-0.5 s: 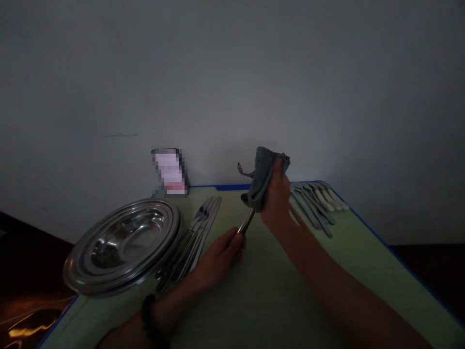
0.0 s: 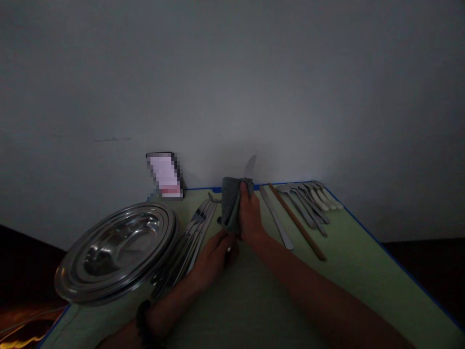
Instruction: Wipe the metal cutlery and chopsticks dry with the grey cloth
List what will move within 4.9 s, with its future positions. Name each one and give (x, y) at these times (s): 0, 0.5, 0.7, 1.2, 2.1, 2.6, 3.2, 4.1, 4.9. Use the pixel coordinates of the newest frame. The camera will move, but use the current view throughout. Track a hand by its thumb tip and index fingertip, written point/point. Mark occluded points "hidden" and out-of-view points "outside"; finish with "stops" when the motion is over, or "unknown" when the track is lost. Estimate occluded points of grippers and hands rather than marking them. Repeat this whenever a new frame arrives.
grey cloth: (232, 203) (236, 200) (233, 203) (254, 185) (238, 197) (249, 189) (255, 180) (248, 187) (222, 215)
steel table knife: (239, 207) (242, 204) (240, 203) (254, 206) (244, 212) (251, 212) (254, 208) (250, 214) (231, 208)
left hand: (237, 232)/(239, 242) (236, 235)/(239, 250) (236, 234)/(234, 255) (248, 246)/(241, 266) (246, 242)/(245, 250) (248, 248)/(246, 257) (247, 248)/(245, 259) (247, 248)/(244, 263) (240, 243)/(238, 265)
right hand: (243, 185)/(232, 192) (249, 178)/(238, 194) (243, 182)/(234, 199) (264, 167)/(250, 176) (250, 174)/(244, 196) (263, 170)/(255, 191) (271, 160)/(257, 172) (261, 166)/(250, 182) (232, 189)/(230, 210)

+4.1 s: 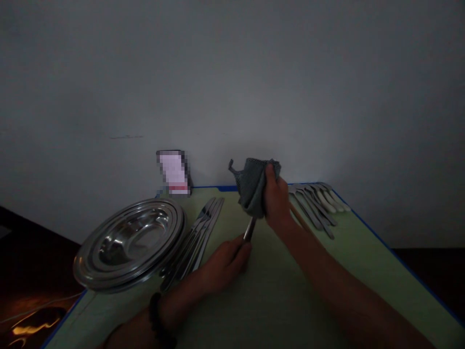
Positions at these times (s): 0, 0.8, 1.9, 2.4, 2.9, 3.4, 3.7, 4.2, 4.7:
grey cloth: (254, 185) (228, 212) (227, 210) (273, 176) (276, 179) (234, 208) (252, 193) (255, 188) (263, 188)
steel table knife: (256, 211) (237, 206) (235, 209) (264, 213) (266, 219) (239, 203) (254, 213) (255, 217) (232, 202)
left hand: (253, 245)/(249, 259) (246, 240)/(243, 262) (245, 239)/(241, 262) (253, 253)/(248, 269) (255, 265)/(251, 274) (244, 236)/(242, 259) (252, 251)/(247, 270) (254, 247)/(257, 258) (234, 230)/(235, 256)
right hand: (268, 164)/(257, 180) (239, 186)/(236, 207) (235, 188)/(236, 212) (294, 156)/(276, 166) (292, 164)/(273, 173) (242, 187)/(234, 201) (261, 175)/(251, 187) (270, 167)/(261, 180) (269, 168)/(264, 177)

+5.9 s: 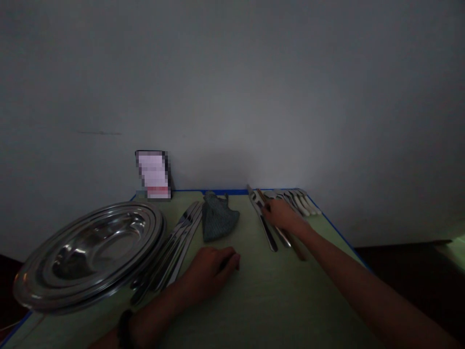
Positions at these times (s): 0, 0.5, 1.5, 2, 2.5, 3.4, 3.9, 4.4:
grey cloth: (218, 217) (218, 217) (218, 217) (218, 217) (223, 216) (250, 206) (250, 206) (248, 202)
steel table knife: (268, 215) (272, 217) (282, 210) (278, 213) (274, 223) stops
steel table knife: (185, 245) (185, 245) (185, 245) (185, 245) (185, 245) (202, 252) (211, 222) (226, 221)
steel table knife: (263, 222) (263, 222) (278, 216) (276, 215) (269, 226) stops
left hand: (238, 257)/(237, 272) (249, 266)/(252, 264) (274, 223)/(266, 206) (253, 233)/(258, 219) (212, 260)/(213, 239) (202, 265)/(204, 261) (210, 226)/(216, 226) (223, 235)/(222, 226)
right hand: (264, 210)/(265, 215) (269, 211)/(268, 207) (284, 227)/(276, 224) (274, 225)/(266, 219) (226, 235)/(223, 228) (249, 214)/(249, 210) (254, 213)/(248, 211) (248, 219)/(238, 212)

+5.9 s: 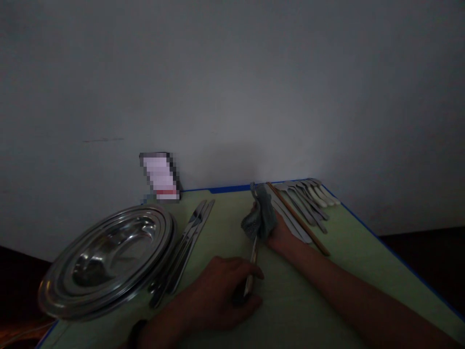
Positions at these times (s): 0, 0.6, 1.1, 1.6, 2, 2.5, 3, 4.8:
grey cloth: hidden (235, 214) (235, 209) (235, 205) (235, 202) (239, 198) (231, 205) (238, 203)
steel table knife: (254, 250) (241, 224) (241, 226) (238, 222) (242, 225) (247, 229) (238, 221) (242, 228)
left hand: (255, 300)/(263, 278) (244, 254)/(252, 246) (245, 271)/(252, 274) (244, 261)/(251, 254) (245, 270)/(252, 268) (252, 285)/(256, 262) (243, 259)/(252, 246) (246, 275)/(255, 248)

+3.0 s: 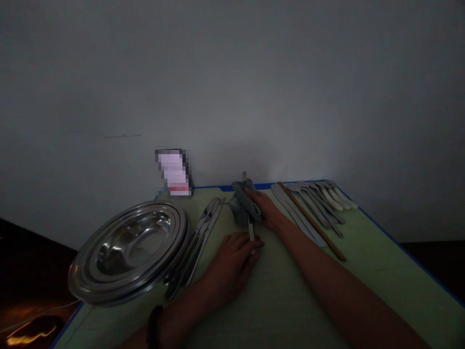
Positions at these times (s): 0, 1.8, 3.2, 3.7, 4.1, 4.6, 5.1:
grey cloth: (244, 203) (251, 201) (247, 201) (242, 204) (240, 206) (235, 210) (252, 196)
steel table knife: (249, 219) (254, 227) (242, 208) (246, 206) (242, 208) (238, 218) (257, 230)
left hand: (256, 258)/(265, 246) (260, 274)/(269, 248) (238, 254)/(252, 237) (241, 243)/(250, 228) (245, 241)/(253, 235) (241, 238)/(248, 237) (261, 285)/(267, 271)

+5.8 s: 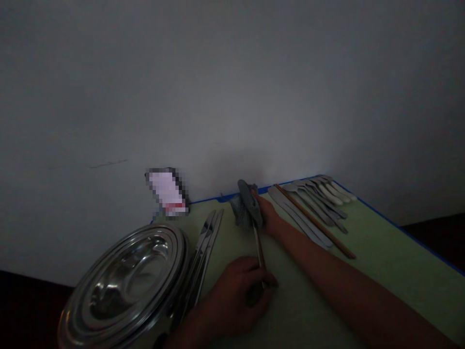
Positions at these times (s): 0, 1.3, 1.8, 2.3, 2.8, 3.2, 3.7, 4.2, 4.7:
grey cloth: (246, 206) (244, 207) (237, 213) (243, 206) (243, 206) (248, 204) (242, 209) (247, 205) (240, 211)
steel table knife: (257, 238) (248, 222) (244, 218) (252, 225) (247, 221) (256, 229) (249, 217) stops
left hand: (269, 290)/(279, 288) (258, 264)/(261, 250) (255, 260)/(260, 250) (257, 266)/(266, 261) (250, 258)/(258, 250) (264, 272)/(262, 262) (256, 252)/(244, 240) (255, 250)/(256, 250) (259, 259)/(257, 248)
right hand: (248, 189)/(240, 198) (243, 194)/(236, 197) (238, 205)/(232, 205) (249, 190)/(238, 195) (244, 197)/(235, 199) (251, 190)/(240, 194) (243, 193)/(235, 199) (249, 188)/(238, 198) (242, 194)/(234, 203)

